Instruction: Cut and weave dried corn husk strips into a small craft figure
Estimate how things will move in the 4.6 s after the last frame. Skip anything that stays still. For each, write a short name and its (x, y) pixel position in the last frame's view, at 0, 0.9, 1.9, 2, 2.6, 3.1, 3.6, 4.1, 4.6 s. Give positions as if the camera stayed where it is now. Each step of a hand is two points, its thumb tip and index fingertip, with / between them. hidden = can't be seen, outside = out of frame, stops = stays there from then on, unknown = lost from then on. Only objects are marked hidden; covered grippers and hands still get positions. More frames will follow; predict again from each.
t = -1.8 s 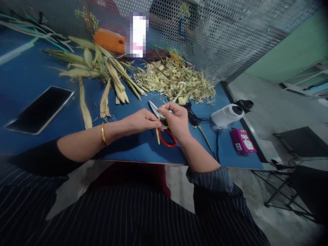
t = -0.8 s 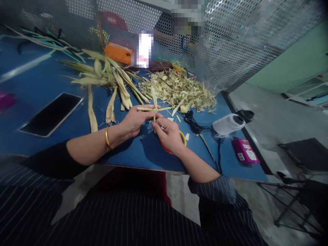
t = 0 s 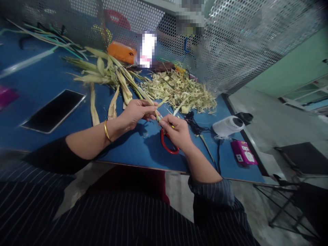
small woven corn husk figure: (156, 111) (158, 111) (161, 124) (162, 129) (159, 120) (159, 114) (162, 119) (160, 117) (163, 118)
left hand: (158, 108)/(159, 106) (162, 111)/(163, 110) (166, 125)/(163, 131) (164, 131)/(161, 138) (164, 113)/(167, 120) (166, 119)/(168, 119) (165, 117)/(166, 116) (164, 118)/(163, 117) (167, 120)/(166, 123)
right hand: (160, 121)/(162, 128) (169, 115)/(167, 119) (174, 110)/(171, 111) (166, 113)/(167, 117) (164, 120)/(162, 122) (153, 126)/(151, 127) (167, 117)/(167, 120) (165, 119)/(163, 121) (166, 116)/(169, 123)

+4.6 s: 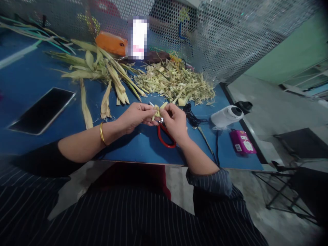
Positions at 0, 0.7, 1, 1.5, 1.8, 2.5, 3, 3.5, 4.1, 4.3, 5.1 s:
small woven corn husk figure: (158, 111) (156, 107) (153, 105) (157, 108) (154, 105) (157, 111) (157, 112) (156, 110) (156, 112) (156, 112) (158, 115)
left hand: (162, 113)/(161, 116) (160, 108)/(158, 110) (156, 103)/(156, 105) (162, 109)/(161, 110) (157, 107)/(156, 108) (160, 113)/(159, 114) (159, 115)/(158, 119) (160, 114)/(158, 112) (156, 115)/(155, 111) (157, 116)/(156, 112) (161, 116)/(160, 114)
right hand: (161, 110)/(164, 116) (159, 114)/(158, 115) (155, 111)/(154, 117) (160, 106)/(164, 110) (161, 108)/(160, 107) (159, 113)/(161, 115) (159, 113)/(163, 112) (162, 113)/(159, 112) (162, 115)/(159, 115) (162, 115)/(158, 115) (158, 112)/(160, 109)

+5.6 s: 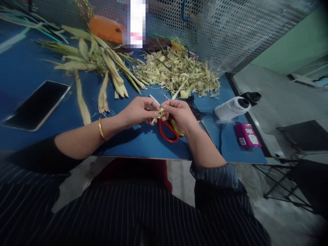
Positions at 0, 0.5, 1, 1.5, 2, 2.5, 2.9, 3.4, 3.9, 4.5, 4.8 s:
small woven corn husk figure: (160, 112) (160, 115) (160, 115) (154, 104) (152, 101) (155, 99) (154, 102) (156, 104) (160, 109) (158, 114) (160, 115)
left hand: (161, 115)/(160, 112) (162, 120)/(163, 123) (165, 120)/(161, 124) (161, 101)/(157, 106) (160, 101)/(155, 106) (161, 104)/(154, 108) (160, 101)/(157, 105) (161, 99)/(160, 104) (165, 112)/(163, 114) (164, 113)/(160, 117) (165, 113)/(158, 122)
right hand: (160, 104)/(163, 108) (160, 104)/(164, 109) (161, 100)/(162, 107) (158, 111)/(154, 113) (154, 113)/(147, 110) (154, 113)/(149, 111) (151, 120)/(147, 119) (169, 94)/(168, 97) (163, 99)/(167, 105) (162, 102)/(162, 102) (159, 104)/(161, 108)

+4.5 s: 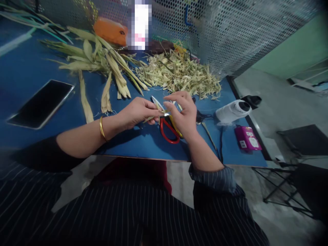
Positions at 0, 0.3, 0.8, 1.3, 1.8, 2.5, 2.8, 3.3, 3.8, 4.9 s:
small woven corn husk figure: (160, 115) (162, 116) (165, 116) (161, 110) (159, 101) (160, 103) (159, 103) (159, 103) (160, 105) (163, 98)
left hand: (166, 114)/(162, 118) (167, 114)/(160, 122) (168, 115)/(162, 124) (167, 111)/(160, 118) (162, 100)/(163, 104) (165, 107)/(161, 104) (164, 105)/(160, 101) (164, 101)/(161, 103) (165, 107)/(161, 107) (162, 105)/(165, 102)
right hand: (165, 103)/(164, 104) (161, 106)/(163, 109) (168, 98)/(167, 105) (166, 102)/(169, 109) (180, 98)/(177, 95) (155, 118)/(148, 120) (156, 119)/(151, 117) (160, 108)/(162, 115) (160, 110)/(166, 119) (164, 102)/(162, 112)

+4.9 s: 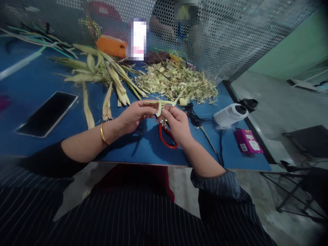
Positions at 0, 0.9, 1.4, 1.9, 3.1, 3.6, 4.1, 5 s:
small woven corn husk figure: (160, 105) (154, 107) (161, 111) (164, 114) (156, 109) (157, 109) (160, 119) (152, 96)
left hand: (159, 112)/(162, 108) (162, 109)/(159, 116) (166, 115)/(164, 119) (166, 119)/(164, 123) (158, 104)/(155, 112) (162, 110)/(163, 107) (166, 118)/(160, 125) (150, 97)/(151, 97)
right hand: (161, 109)/(160, 118) (165, 111)/(162, 114) (165, 108)/(163, 108) (163, 109)/(167, 112) (160, 113)/(160, 118) (159, 117)/(154, 119) (160, 110)/(162, 114) (184, 104)/(181, 103)

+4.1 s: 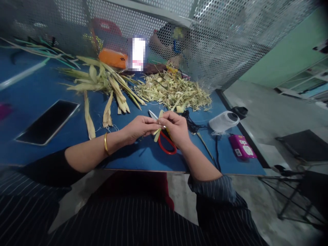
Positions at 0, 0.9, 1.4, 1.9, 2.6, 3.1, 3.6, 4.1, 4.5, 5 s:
small woven corn husk figure: (159, 126) (152, 106) (153, 112) (153, 120) stops
flat pale green corn husk piece: (180, 109) (183, 105) (185, 104) (200, 85) (163, 97) (165, 103) (169, 95) (161, 91) (167, 92) (170, 101)
left hand: (164, 125)/(159, 132) (150, 106)/(150, 105) unknown
right hand: (159, 117)/(161, 121) (181, 112)/(178, 111) (184, 106)/(185, 108) (201, 84)/(199, 90) (172, 102)/(176, 108) (176, 99)/(178, 104) (158, 104)/(160, 108) unknown

